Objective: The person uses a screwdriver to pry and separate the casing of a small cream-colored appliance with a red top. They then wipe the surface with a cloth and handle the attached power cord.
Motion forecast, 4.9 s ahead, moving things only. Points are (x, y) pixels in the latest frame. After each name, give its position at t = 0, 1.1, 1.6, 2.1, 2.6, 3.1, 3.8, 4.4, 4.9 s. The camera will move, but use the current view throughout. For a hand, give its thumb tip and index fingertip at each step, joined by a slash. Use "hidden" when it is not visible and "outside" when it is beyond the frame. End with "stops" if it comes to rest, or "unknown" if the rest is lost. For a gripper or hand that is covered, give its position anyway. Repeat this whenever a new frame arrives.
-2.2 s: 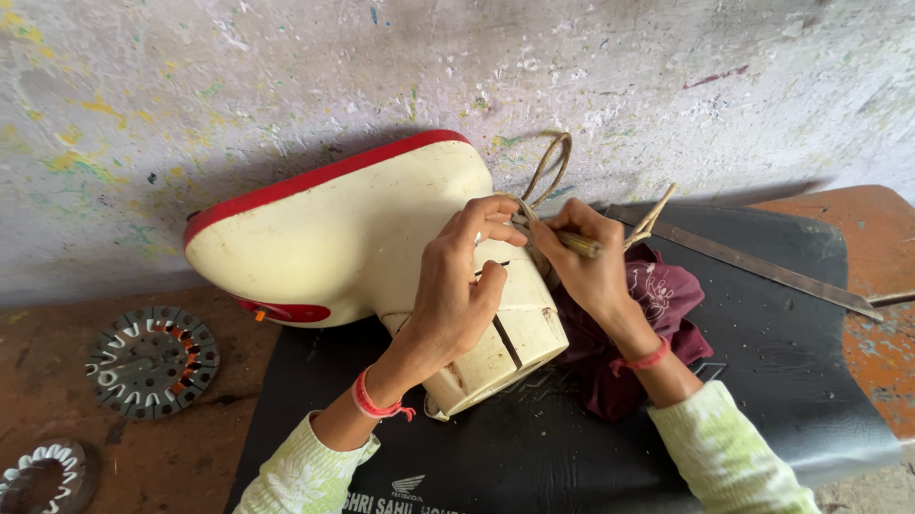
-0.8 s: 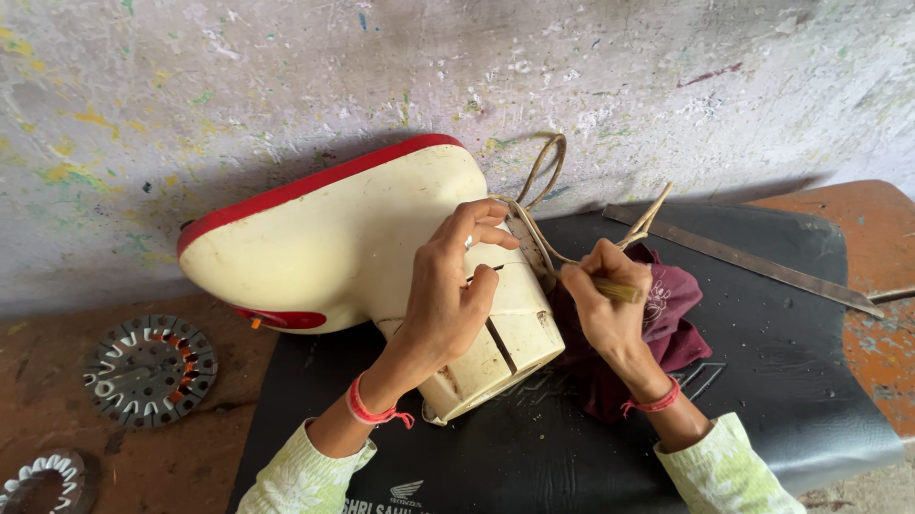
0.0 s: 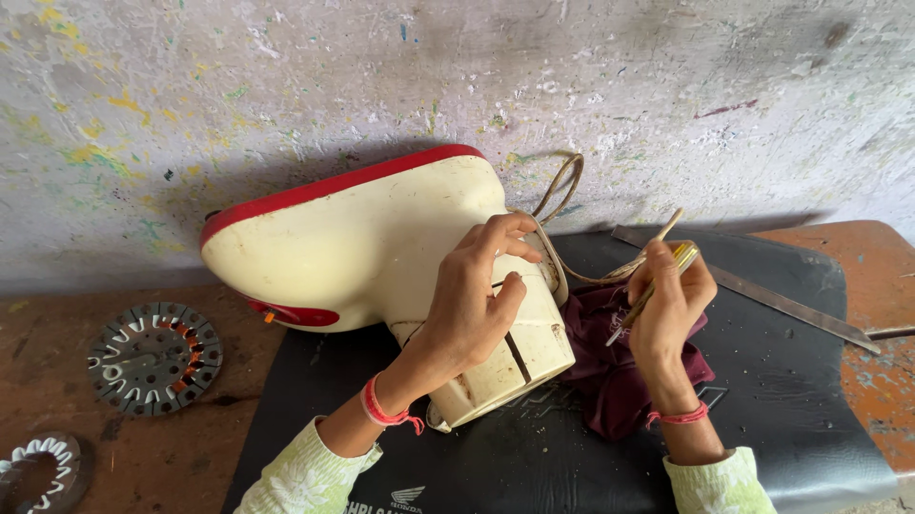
yellow-handled screwdriver: (655, 290) (710, 341) stops
maroon cloth: (622, 357) (622, 357) (622, 357) (626, 366) (601, 329) (595, 349) (591, 333) (614, 303) (594, 334)
beige power cord with plug: (575, 268) (575, 268) (590, 237) (614, 267) stops
left hand: (511, 273)/(527, 226) (526, 266)/(540, 253) (514, 273)/(536, 247) (524, 265)/(534, 250) (518, 265)/(528, 232) stops
right hand: (664, 247)/(649, 265) (576, 278)/(589, 241) (610, 231)/(611, 236) (584, 314)/(586, 303) (524, 217)/(543, 215) (539, 258)/(540, 247) (609, 336)/(617, 331) (656, 155)/(647, 164) (545, 248)/(531, 224)

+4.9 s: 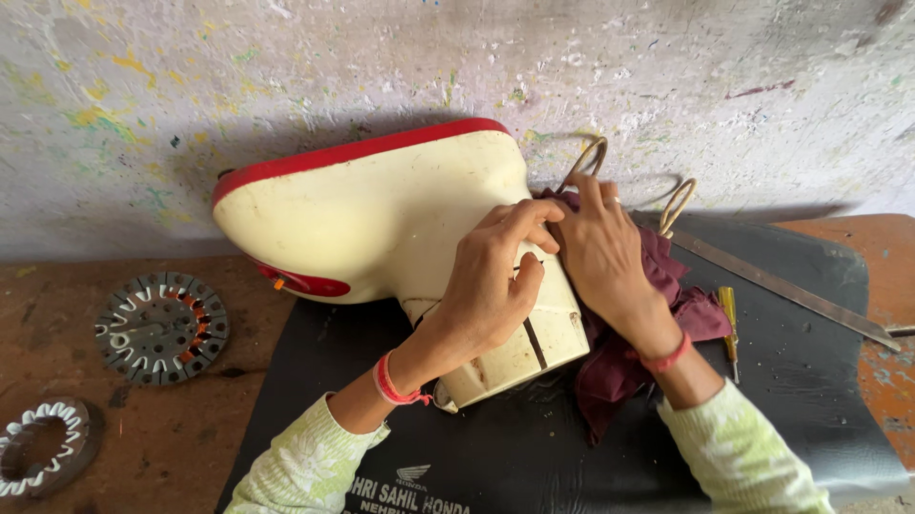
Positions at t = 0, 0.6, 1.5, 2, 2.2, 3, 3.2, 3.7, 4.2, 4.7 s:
cream mixer base with red trim: (415, 246) (413, 248) (414, 248) (413, 248) (410, 248) (407, 249) (410, 251) (402, 255) (402, 260) (406, 263)
maroon cloth: (640, 314) (642, 312) (647, 320) (648, 321) (643, 319) (634, 320) (632, 332) (617, 339) (617, 351) (624, 365)
left hand: (528, 254)/(556, 210) (527, 257)/(556, 219) (525, 255)/(554, 220) (525, 256)/(556, 223) (522, 257)/(553, 223) (529, 222)/(529, 188) (527, 212)/(531, 178) (496, 204)/(504, 166) (473, 203)/(493, 161) (478, 193)/(463, 143)
right hand: (564, 231)/(551, 204) (588, 312)/(575, 268) (606, 352)/(592, 318) (608, 347)/(588, 318) (605, 351)/(587, 326) (547, 378)/(545, 366) (520, 315)/(516, 303) (528, 382)/(525, 364) (498, 340)/(487, 323) (510, 201)/(514, 190)

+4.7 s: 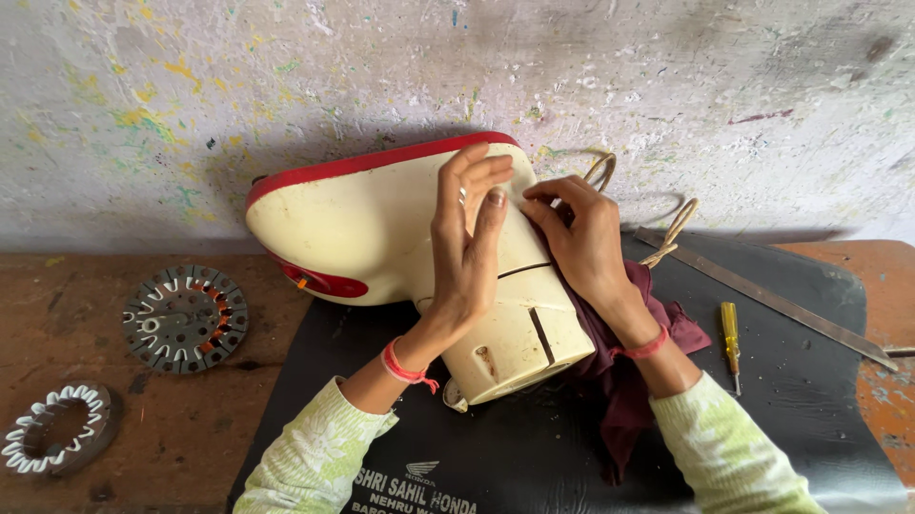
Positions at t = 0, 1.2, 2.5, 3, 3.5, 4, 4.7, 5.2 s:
cream mixer base with red trim: (429, 256) (428, 252) (423, 248) (421, 246) (422, 248) (437, 248) (437, 249) (491, 273)
maroon cloth: (632, 350) (601, 298) (614, 349) (604, 314) (605, 352) (654, 357) (688, 368) (688, 368)
left hand: (499, 191)/(486, 146) (460, 184)/(430, 143) (457, 315)/(440, 266) (454, 349)/(435, 273) (470, 379)/(445, 284) (310, 272)/(252, 269) (274, 256)/(258, 235) (339, 248)/(300, 224)
right hand: (526, 203)/(531, 193) (484, 134)/(488, 129) (531, 297)/(497, 284) (530, 376)/(505, 376) (552, 319)/(538, 319) (647, 275)/(641, 255) (574, 298)/(573, 275) (686, 268)/(682, 292)

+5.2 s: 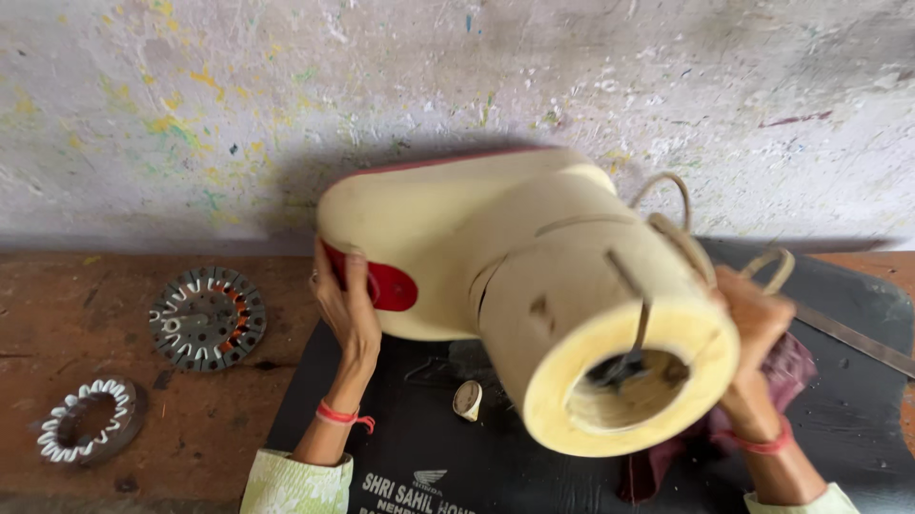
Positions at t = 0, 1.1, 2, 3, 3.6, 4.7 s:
cream mixer base with red trim: (508, 278) (550, 246) (537, 238) (538, 233) (547, 245) (504, 225)
maroon cloth: (722, 407) (722, 407) (668, 319) (612, 355) (691, 369) (641, 331)
beige power cord with plug: (701, 257) (720, 293) (668, 187) stops
left hand: (358, 251)/(322, 227) (425, 255)/(416, 231) (496, 274)/(475, 201) (457, 282)/(449, 211) (415, 237)/(384, 236) (373, 222)/(366, 233)
right hand: (710, 277)/(706, 303) (774, 244)/(771, 244) (597, 273)/(605, 254) (502, 350)/(484, 326) (635, 321)/(700, 261) (587, 273)/(616, 209)

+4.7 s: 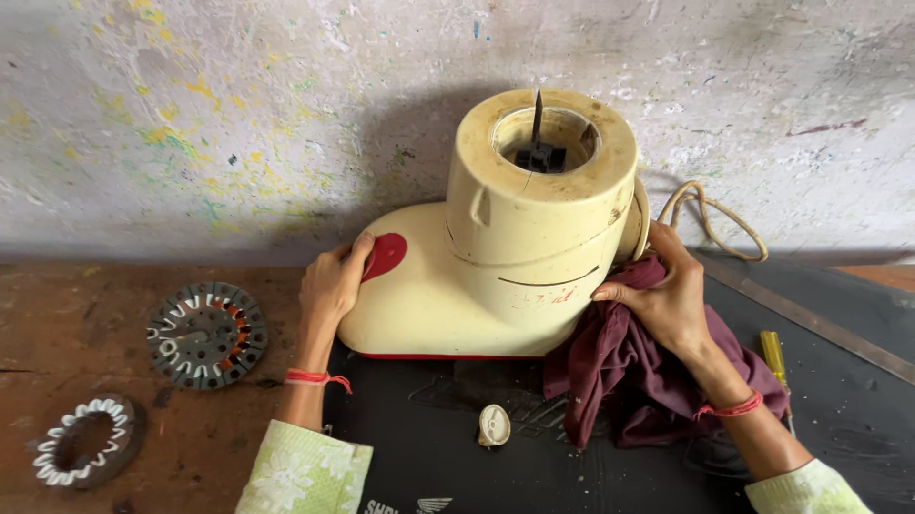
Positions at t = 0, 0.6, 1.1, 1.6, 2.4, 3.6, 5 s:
maroon cloth: (650, 357) (700, 349) (613, 351) (684, 371) (679, 377) stops
beige power cord with plug: (701, 207) (701, 207) (701, 207) (701, 207) (694, 235) (708, 212) (681, 218)
left hand: (367, 236)/(360, 246) (413, 245)/(403, 229) (468, 277)/(461, 276) (493, 432)/(485, 405) (589, 362)/(593, 348) (632, 296)/(630, 264) (626, 281)/(633, 228)
right hand: (592, 293)/(622, 224) (722, 257)/(746, 257) (551, 310)/(574, 296) (664, 320)/(698, 312) (648, 238)/(643, 208) (637, 237)/(630, 208) (638, 230)/(626, 211)

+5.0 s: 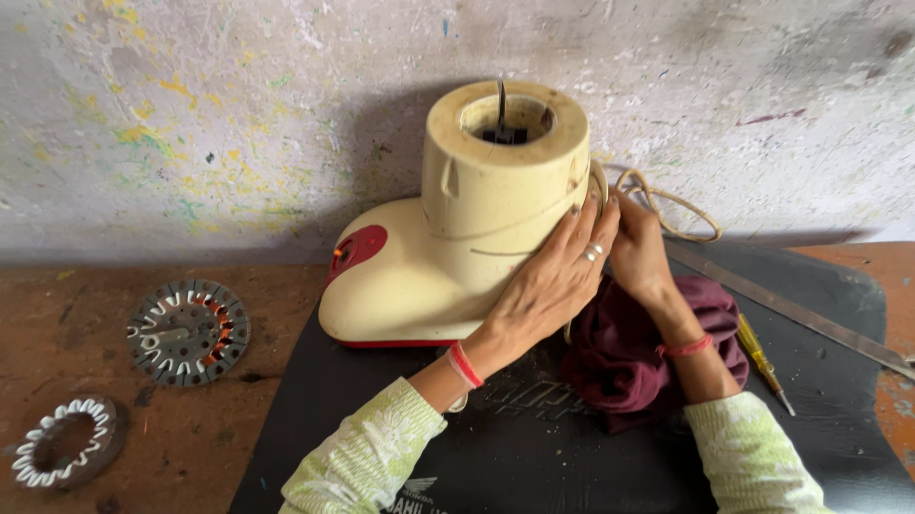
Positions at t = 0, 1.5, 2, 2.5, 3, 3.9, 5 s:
beige power cord with plug: (636, 193) (643, 192) (648, 194) (717, 275) (608, 261) (611, 291) (622, 248)
left hand: (592, 258)/(596, 207) (594, 265)/(598, 213) (600, 268)/(608, 215) (607, 285)/(621, 235) (604, 303)/(596, 251) (570, 312)/(555, 268) (466, 218)/(468, 202)
right hand: (605, 212)/(594, 195) (614, 207)/(603, 177) (620, 203)/(614, 175) (783, 247)/(771, 221) (610, 280)/(605, 267) (596, 309)/(608, 300) (715, 275)/(672, 284)

